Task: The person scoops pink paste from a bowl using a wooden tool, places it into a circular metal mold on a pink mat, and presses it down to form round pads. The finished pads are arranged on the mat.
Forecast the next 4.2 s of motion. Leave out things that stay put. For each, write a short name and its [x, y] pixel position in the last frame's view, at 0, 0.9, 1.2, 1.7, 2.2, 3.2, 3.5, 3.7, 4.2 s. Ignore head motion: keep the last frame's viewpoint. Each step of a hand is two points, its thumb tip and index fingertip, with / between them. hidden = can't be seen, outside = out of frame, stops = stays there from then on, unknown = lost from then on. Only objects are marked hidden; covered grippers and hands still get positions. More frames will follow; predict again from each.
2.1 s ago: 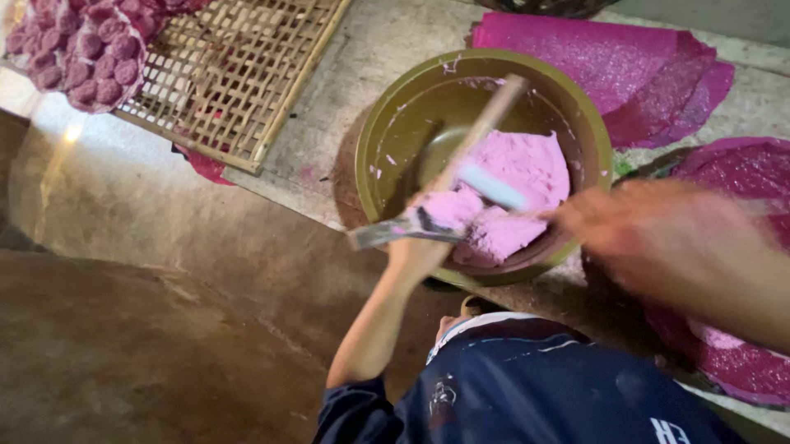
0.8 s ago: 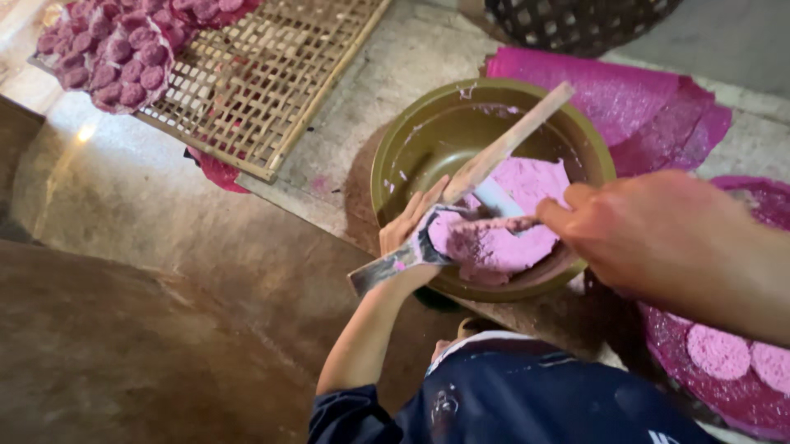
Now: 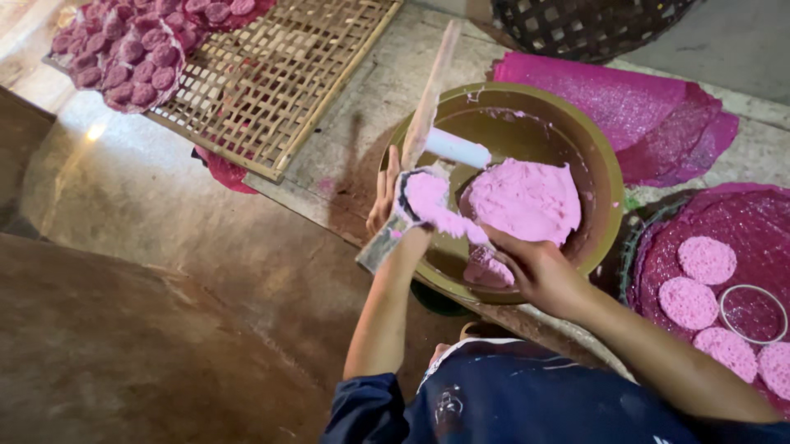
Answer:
wooden press base with brass barrel: [413, 207] [501, 221] [656, 287] outside outside [750, 248] [772, 235] [760, 225] [769, 232]
wooden plunger with white rod: [423, 126] [546, 140] outside outside outside outside outside outside outside
small wooden spatula: [467, 232] [517, 194] stops
left hand: [439, 194]/[421, 168] [504, 242]/[513, 220] [689, 332]/[704, 287] outside outside [696, 157]/[714, 166] [731, 145]/[742, 155] [725, 134]/[737, 143] [736, 141]/[748, 150]
right hand: [497, 255]/[480, 223] [605, 211]/[595, 156] outside outside outside outside outside outside outside

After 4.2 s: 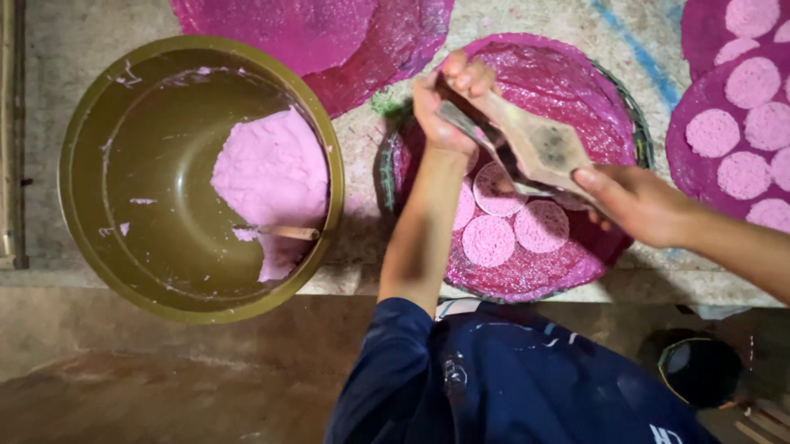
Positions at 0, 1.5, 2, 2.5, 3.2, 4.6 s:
wooden press base with brass barrel: [506, 166] [675, 201] [679, 203] [693, 205] [527, 168] [534, 147]
wooden plunger with white rod: [543, 148] [735, 231] [734, 238] [747, 236] [556, 140] [558, 125]
metal ring mold: [499, 190] [491, 211] [495, 203] [521, 168] [531, 171] [531, 171]
left hand: [432, 76]/[448, 82] [496, 234]/[497, 176] [503, 235]/[497, 168] [518, 159]/[510, 123] [437, 67]/[465, 87] [464, 62]/[474, 77]
right hand: [577, 174]/[586, 211] [729, 303]/[654, 260] [722, 311]/[652, 266] [730, 313]/[667, 263] [592, 162]/[602, 200] [593, 146]/[598, 156]

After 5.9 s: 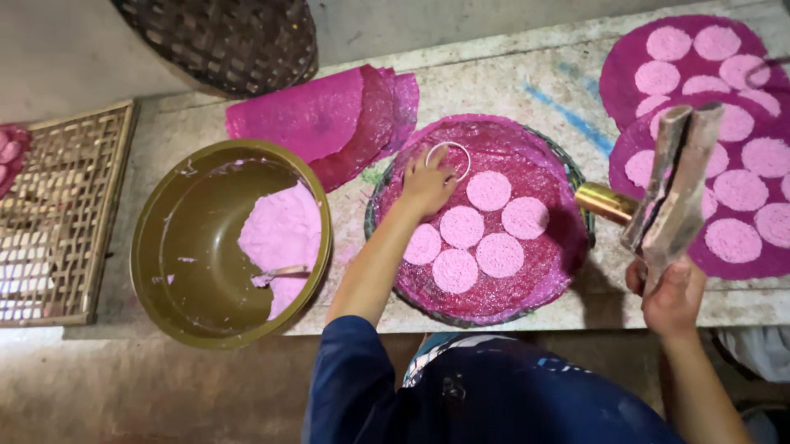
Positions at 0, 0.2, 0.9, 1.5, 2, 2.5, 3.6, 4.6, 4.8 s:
wooden press base with brass barrel: [642, 203] [620, 194] outside [121, 390] [108, 355] [103, 345] [135, 342] [84, 342] [95, 327]
wooden plunger with white rod: [681, 197] [658, 187] outside [161, 315] [83, 295] [74, 285] [149, 265] [42, 274] [54, 259]
small wooden spatula: [281, 273] [281, 273] [281, 273] [281, 273] [291, 261] [312, 300] [236, 279] [194, 251] [240, 285]
metal ring mold: [448, 162] [450, 168] [412, 192] stops
left hand: [455, 182]/[455, 174] [460, 192]/[460, 180] outside/[419, 419] [121, 420]/[145, 384] [129, 325]/[94, 317] [122, 319]/[81, 306] [165, 323]/[148, 300] [101, 316]/[79, 305] [115, 308]/[70, 294]
right hand: [688, 268]/[642, 253] [671, 260]/[625, 244] outside/[435, 410] [198, 264]/[140, 264] [263, 283]/[271, 275] [266, 309]/[263, 309] [131, 334]/[133, 322] [140, 301]/[99, 286] [173, 337]/[151, 319]

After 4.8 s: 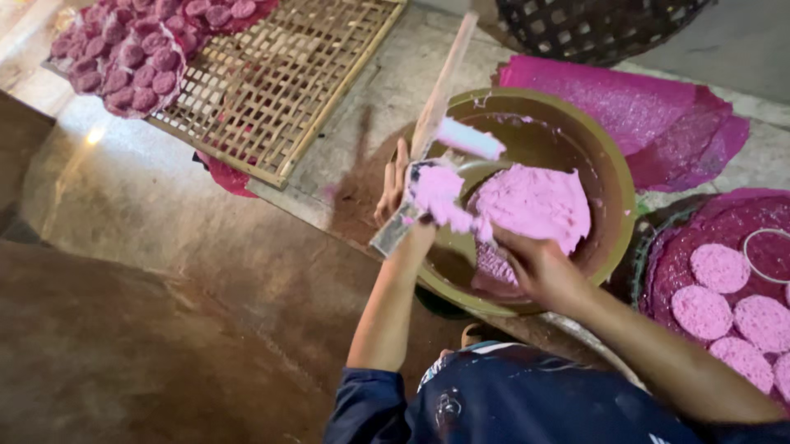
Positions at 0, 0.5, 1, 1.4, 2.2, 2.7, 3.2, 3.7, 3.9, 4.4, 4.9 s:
wooden press base with brass barrel: [420, 200] [419, 176] [575, 270] [677, 323] outside outside outside [763, 281] [733, 278] [696, 242] [716, 235]
wooden plunger with white rod: [434, 117] [420, 110] [690, 193] outside outside outside outside outside outside [741, 242] [756, 240]
round woven tray with pink mat: [734, 302] [734, 302] [734, 302] [734, 302] [715, 282] [742, 299] [754, 277] stops
left hand: [443, 192]/[425, 157] [438, 170]/[398, 139] [565, 285]/[593, 267] [697, 374]/[711, 340] [687, 188]/[676, 180] [637, 279]/[623, 257] [682, 294]/[690, 275] [734, 210]/[747, 193] [695, 152]/[783, 162] [649, 143]/[669, 159] [678, 149]/[689, 162]
right hand: [500, 255]/[488, 226] [511, 255]/[501, 235] [718, 216]/[701, 141] outside outside outside outside outside/[775, 343] outside/[742, 366] [770, 271]/[748, 337] [783, 267]/[778, 321]

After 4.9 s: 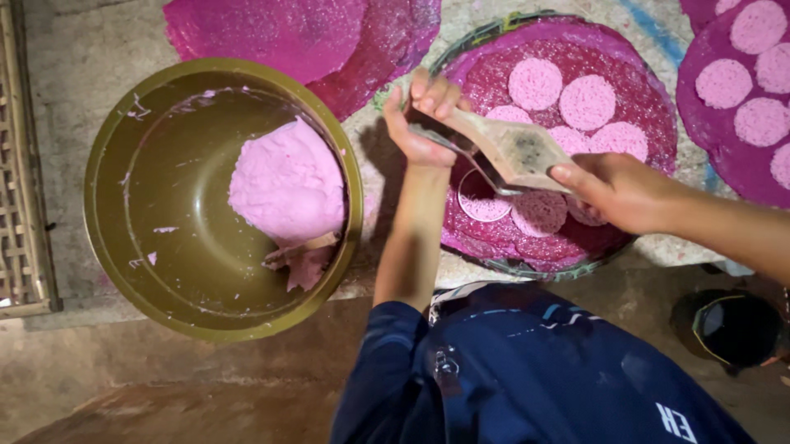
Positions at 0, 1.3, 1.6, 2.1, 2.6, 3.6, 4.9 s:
wooden press base with brass barrel: [488, 166] [493, 153] [630, 135] [669, 139] [651, 137] [483, 157] [518, 291]
wooden plunger with white rod: [521, 150] [548, 158] [696, 130] [729, 146] [715, 131] [496, 126] [616, 252]
metal ring mold: [485, 195] [485, 195] [505, 197] [468, 149] [467, 147] [477, 162] [477, 162]
left hand: [397, 88]/[417, 100] [468, 173]/[456, 123] [505, 229]/[488, 156] [471, 178]/[444, 101] [431, 135]/[434, 109] [388, 90]/[403, 106] [602, 288]/[622, 225]
right hand: [554, 168]/[580, 205] [583, 196]/[562, 204] [713, 206]/[630, 177] [744, 217]/[658, 200] [719, 211]/[645, 193] [527, 129]/[549, 155] [713, 294]/[714, 199]

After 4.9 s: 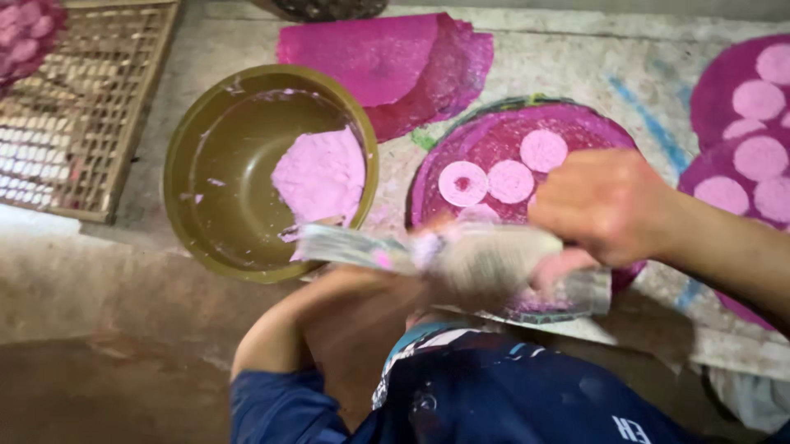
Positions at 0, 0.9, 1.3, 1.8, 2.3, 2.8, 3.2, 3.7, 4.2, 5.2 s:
wooden press base with brass barrel: [413, 259] [175, 321] [129, 298] [138, 291] [143, 320] [169, 290] [153, 269] [132, 263] [131, 269] [126, 271]
wooden plunger with white rod: [494, 257] [195, 245] [102, 229] [108, 223] [161, 239] [176, 206] [137, 195] [90, 180] [111, 179] [108, 197]
small wooden spatula: [302, 231] [302, 231] [273, 257] [286, 281] [258, 247] [187, 272] [210, 254] [229, 229] [234, 239] [275, 164]
left hand: [488, 298]/[518, 253] [198, 339]/[196, 326] [153, 273]/[126, 262] [158, 267]/[131, 255] [173, 303]/[125, 257] [192, 276]/[163, 243] [174, 254]/[183, 239] [151, 240]/[132, 232] [143, 237]/[67, 214] [158, 273]/[127, 238]
right hand: [533, 290]/[551, 221] [239, 203]/[183, 198] [298, 278]/[285, 257] [289, 287]/[286, 278] [254, 255]/[263, 237] [200, 298]/[172, 267] [220, 282]/[201, 259] [248, 274]/[234, 249] [242, 270]/[239, 249] [293, 227]/[289, 200]

